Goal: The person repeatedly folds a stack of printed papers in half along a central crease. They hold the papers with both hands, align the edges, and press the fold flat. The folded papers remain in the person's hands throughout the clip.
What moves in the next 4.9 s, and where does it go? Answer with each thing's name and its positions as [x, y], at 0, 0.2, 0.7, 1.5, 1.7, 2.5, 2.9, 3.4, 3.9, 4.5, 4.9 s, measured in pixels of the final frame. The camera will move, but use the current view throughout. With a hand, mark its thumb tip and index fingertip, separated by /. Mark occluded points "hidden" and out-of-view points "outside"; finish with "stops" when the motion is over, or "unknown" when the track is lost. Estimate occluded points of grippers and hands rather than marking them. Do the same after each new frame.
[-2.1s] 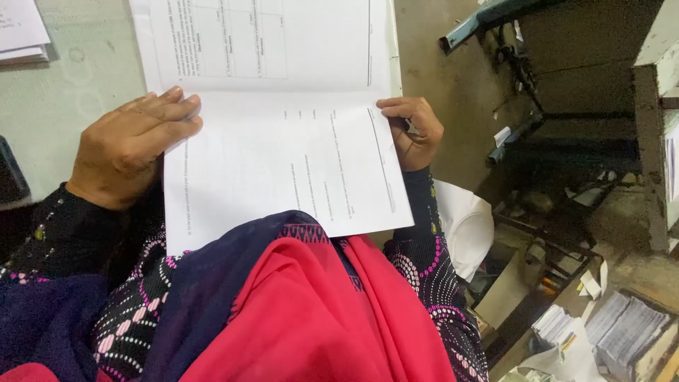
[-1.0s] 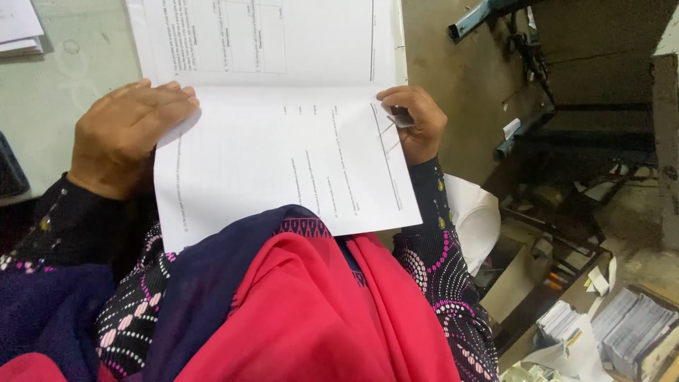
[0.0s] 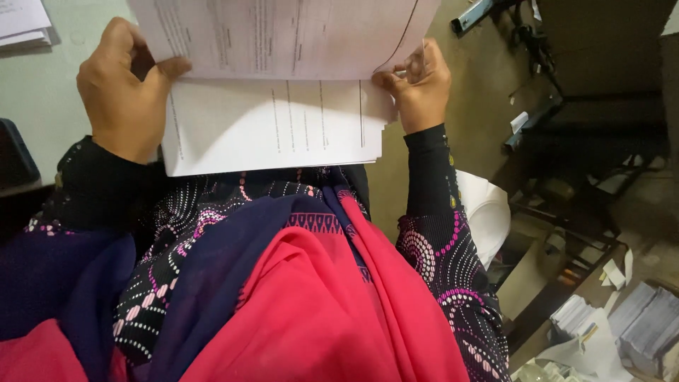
set of white printed sheets: [282, 45] [279, 44] [276, 41] [274, 24] [275, 24] [275, 25] [274, 25] [276, 31] [289, 88] [284, 93] [292, 91]
clear plastic creasing tool: [401, 87] [405, 73] [407, 68] [408, 63] [410, 64] [408, 64] [408, 62] [410, 74] hidden hidden hidden
left hand: [186, 57]/[152, 57] [186, 54]/[148, 52] [185, 57]/[136, 30] [177, 57]/[138, 36] [177, 55]/[141, 38] [165, 56]/[138, 39] [178, 71]/[149, 34] [174, 86]/[165, 94] [174, 115]/[173, 114] [154, 109]/[162, 106] [149, 94]/[162, 99]
right hand: [375, 76]/[410, 69] [376, 68]/[404, 55] [375, 71]/[403, 50] [374, 73]/[402, 53] [374, 73]/[403, 53] [376, 70]/[403, 54] [375, 71]/[401, 57] [379, 75]/[390, 65] [395, 108]/[387, 83] [407, 110]/[393, 93] [421, 101]/[400, 84]

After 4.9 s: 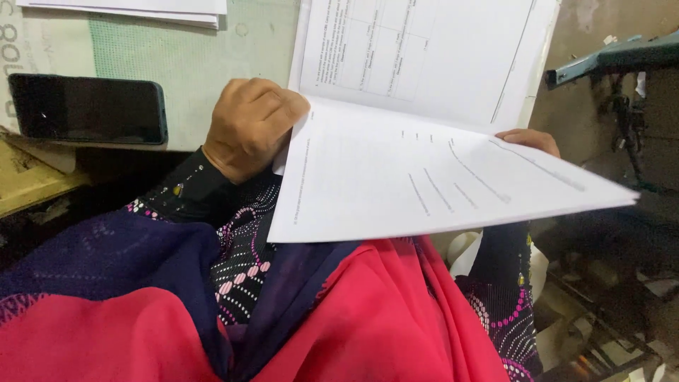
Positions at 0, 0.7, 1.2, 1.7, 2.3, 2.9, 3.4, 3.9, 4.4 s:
set of white printed sheets: [408, 123] [423, 62] [444, 55] [461, 57] [453, 59] [450, 61] [448, 60] [415, 65] [421, 63]
clear plastic creasing tool: hidden [520, 124] [539, 130] [549, 130] [551, 131] [550, 129] [551, 129] [533, 115] [534, 117]
left hand: [293, 100]/[301, 107] [313, 81]/[292, 47] [287, 63]/[281, 39] [343, 49]/[325, 51] [344, 53]/[332, 58] [339, 63]/[327, 65] [335, 64]/[313, 56] [303, 64]/[301, 62] [318, 72]/[322, 76]
right hand: [525, 165]/[506, 139] [503, 125]/[534, 125] [511, 128]/[542, 129] [512, 128]/[542, 130] [511, 126]/[541, 129] [511, 126]/[539, 128] [510, 125]/[536, 130] [493, 124]/[521, 127] [494, 125]/[517, 129]

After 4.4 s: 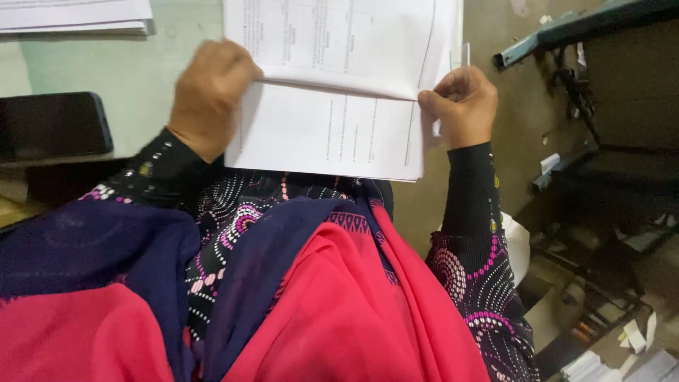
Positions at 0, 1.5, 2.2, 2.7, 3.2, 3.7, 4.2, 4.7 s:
set of white printed sheets: [342, 45] [336, 38] [334, 45] [324, 38] [333, 39] [328, 37] [326, 6] [334, 8]
clear plastic creasing tool: [454, 81] [389, 74] [408, 94] [470, 88] [260, 98] [449, 117] [408, 108] [401, 113]
left hand: [248, 65]/[251, 69] [263, 113]/[318, 85] [236, 111]/[251, 83] [214, 104]/[226, 83] [250, 117]/[242, 84] [241, 112]/[240, 81] [217, 72]/[206, 34] [225, 77]/[219, 49]
right hand: [423, 95]/[441, 93] [378, 85]/[386, 87] [393, 103]/[397, 98] [450, 82]/[467, 76] [261, 95]/[273, 84] [446, 112]/[459, 117] [408, 102]/[421, 79] [405, 111]/[418, 83]

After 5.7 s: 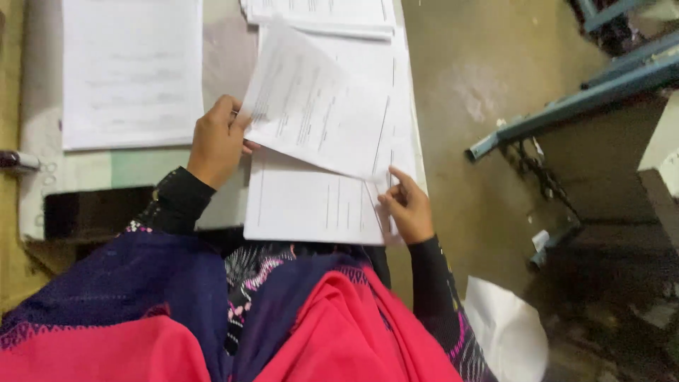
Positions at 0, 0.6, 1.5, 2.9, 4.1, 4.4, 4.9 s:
set of white printed sheets: [320, 108] [325, 11] hidden hidden hidden hidden hidden
set of white printed sheets: [316, 191] [316, 191] [337, 140] [334, 159] [335, 161] [332, 161] [331, 165]
clear plastic creasing tool: [380, 202] [383, 195] [384, 211] [410, 193] [411, 196] [408, 192] [415, 182]
left hand: [246, 114]/[247, 115] [263, 2]/outside [253, 158]/[259, 148] [269, 174]/[274, 174] [264, 164]/[267, 168] [263, 166]/[267, 168] [274, 168]/[261, 163]
right hand: [382, 198]/[392, 170] [386, 191]/[387, 169] [386, 196]/[387, 191] [415, 194]/[405, 180] [408, 181]/[404, 184] [403, 189]/[403, 184] [403, 182]/[411, 180]

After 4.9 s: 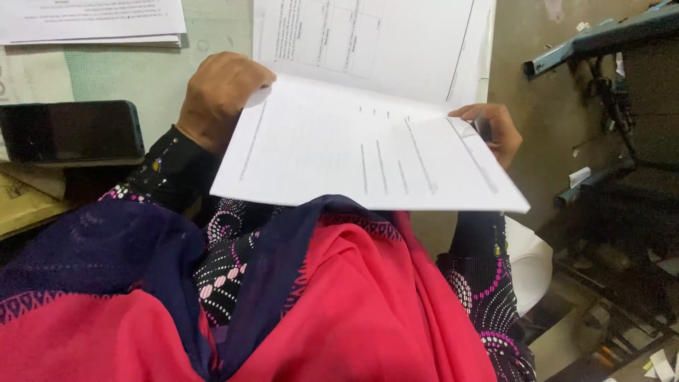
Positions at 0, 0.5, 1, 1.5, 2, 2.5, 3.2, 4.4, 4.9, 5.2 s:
set of white printed sheets: [363, 98] [363, 100] [386, 72] [382, 61] [360, 62] [363, 52] [369, 55] [365, 59] [359, 53] [355, 57]
clear plastic creasing tool: [472, 125] [476, 125] [482, 126] [467, 130] [461, 130] [457, 127] [458, 125] [462, 125] [478, 112] [480, 114]
left hand: [282, 93]/[266, 83] [269, 67]/[260, 79] [270, 68]/[247, 39] [274, 71]/[250, 42] [270, 62]/[247, 57] [275, 60]/[256, 53] [271, 57]/[254, 61] [281, 72]/[273, 87] [280, 104]/[328, 79] [285, 104]/[342, 81]
right hand: [456, 123]/[467, 121] [451, 120]/[470, 129] [469, 112]/[480, 118] [448, 109]/[467, 112] [446, 104]/[465, 99] stops

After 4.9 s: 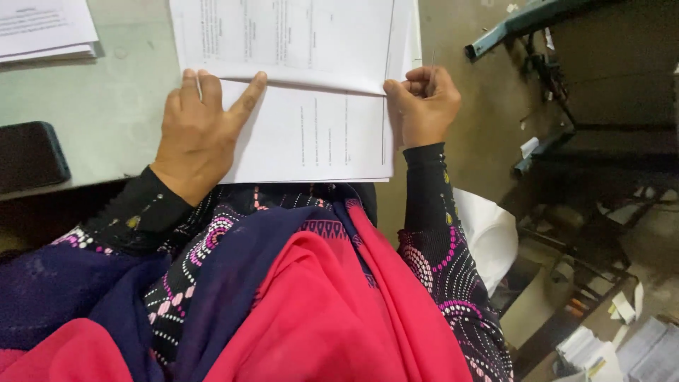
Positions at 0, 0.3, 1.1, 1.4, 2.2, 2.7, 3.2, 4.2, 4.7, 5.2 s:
set of white printed sheets: [289, 45] [285, 50] [288, 43] [285, 40] [283, 42] [289, 39] [288, 35] outside hidden hidden
set of white printed sheets: [302, 132] [302, 132] [302, 132] [302, 132] [302, 132] [302, 132] [302, 132] [302, 132] [302, 132] [298, 39]
clear plastic creasing tool: [416, 91] [418, 93] [329, 97] [311, 92] [353, 73] [288, 86] [426, 99] [424, 83] [423, 86] [416, 95]
left hand: [215, 107]/[260, 75] [221, 106]/[275, 75] [231, 110]/[279, 77] [230, 111]/[264, 79] [182, 115]/[190, 82] [184, 114]/[193, 78] [167, 107]/[180, 71] outside outside [174, 78]/[175, 52]
right hand: [386, 82]/[407, 80] [387, 85]/[406, 80] [315, 84]/[325, 83] [312, 85]/[308, 85] [361, 66]/[364, 45] [278, 87]/[294, 91] [418, 101]/[426, 110] [426, 86]/[427, 95] [425, 87]/[426, 95] [415, 100]/[420, 103]

